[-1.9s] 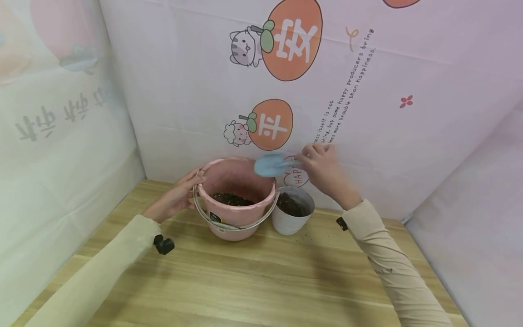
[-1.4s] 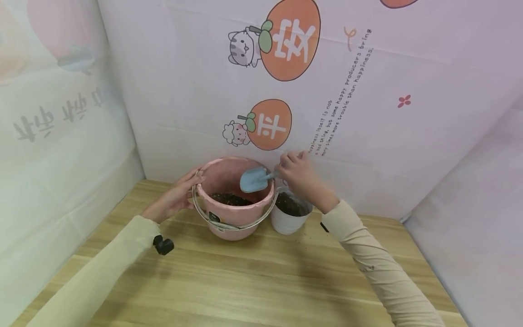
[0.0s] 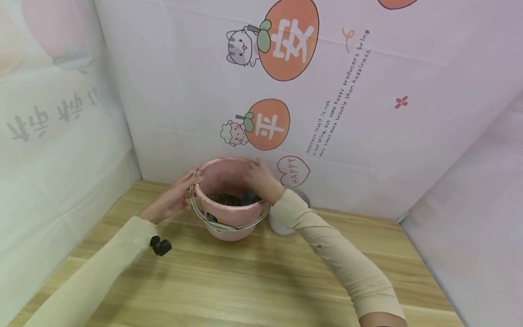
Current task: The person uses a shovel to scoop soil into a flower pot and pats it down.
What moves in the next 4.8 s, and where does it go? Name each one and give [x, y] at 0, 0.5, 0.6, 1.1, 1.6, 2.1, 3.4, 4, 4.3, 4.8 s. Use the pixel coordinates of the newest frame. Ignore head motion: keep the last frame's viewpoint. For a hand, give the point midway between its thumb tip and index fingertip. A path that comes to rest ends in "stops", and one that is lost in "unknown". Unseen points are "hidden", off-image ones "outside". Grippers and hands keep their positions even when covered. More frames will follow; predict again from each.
small light blue garden shovel: [250, 193] [247, 199] [246, 199] [243, 200] [240, 198] [239, 194] [239, 188] [243, 178] [244, 177] [249, 172]

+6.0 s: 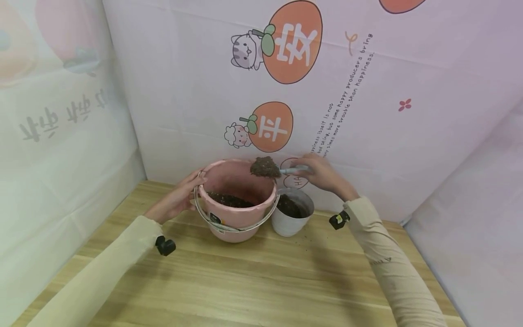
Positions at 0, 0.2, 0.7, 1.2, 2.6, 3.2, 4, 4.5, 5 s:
small light blue garden shovel: [279, 170] [284, 171] [296, 173] [310, 177] [310, 186] [312, 185] [310, 173] [299, 168] [268, 180]
right hand: [297, 172] [302, 173] [313, 175] [326, 179] [333, 184] [333, 180] [333, 173] [324, 166] [299, 177]

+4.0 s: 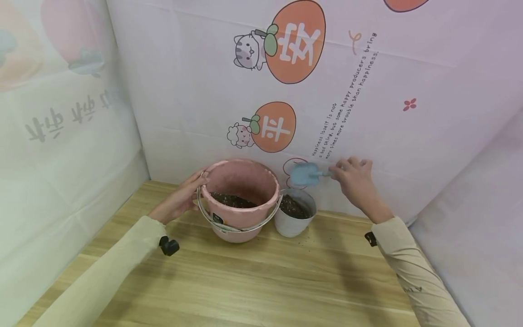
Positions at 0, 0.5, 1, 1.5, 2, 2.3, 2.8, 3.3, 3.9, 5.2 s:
small light blue garden shovel: [313, 174] [301, 168] [271, 180] [265, 186] [257, 185] [254, 190] [256, 189] [250, 198] [248, 202] [248, 203]
right hand: [336, 173] [327, 166] [302, 178] [291, 174] [277, 173] [273, 179] [269, 177] [255, 183] [258, 195] [257, 200]

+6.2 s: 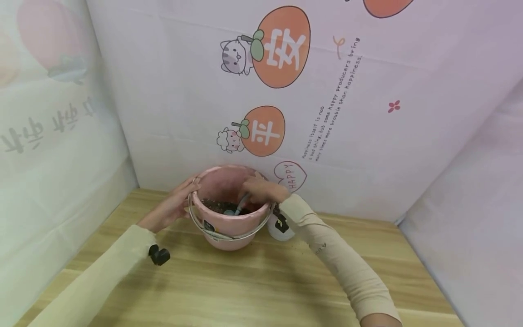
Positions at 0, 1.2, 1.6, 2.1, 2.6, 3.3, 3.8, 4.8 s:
small light blue garden shovel: [238, 208] [237, 201] [239, 196] [238, 191] [246, 188] [251, 187] [255, 185] [286, 173]
right hand: [246, 207] [249, 196] [254, 191] [256, 184] [266, 183] [273, 184] [275, 183] [309, 174]

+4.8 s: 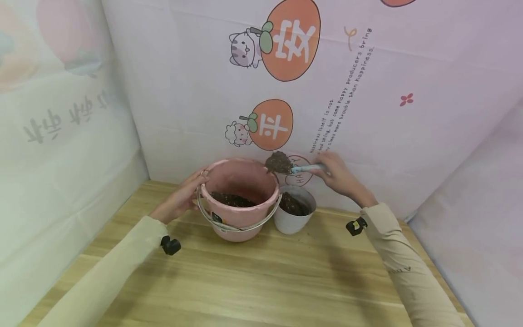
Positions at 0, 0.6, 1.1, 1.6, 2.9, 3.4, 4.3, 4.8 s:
small light blue garden shovel: [293, 168] [315, 178] [319, 182] [320, 184] [315, 182] [316, 174] [287, 160] [261, 176]
right hand: [317, 169] [338, 179] [340, 182] [341, 183] [340, 175] [342, 171] [312, 156] [284, 165]

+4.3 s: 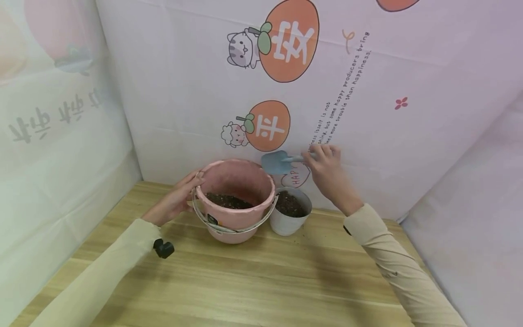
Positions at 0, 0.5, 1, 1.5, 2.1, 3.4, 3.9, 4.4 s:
small light blue garden shovel: [284, 162] [258, 177] [249, 196] [249, 199] [246, 202] [240, 200] [242, 194] [244, 188]
right hand: [309, 158] [281, 166] [264, 186] [256, 190] [255, 199] [253, 193] [261, 186] [261, 184]

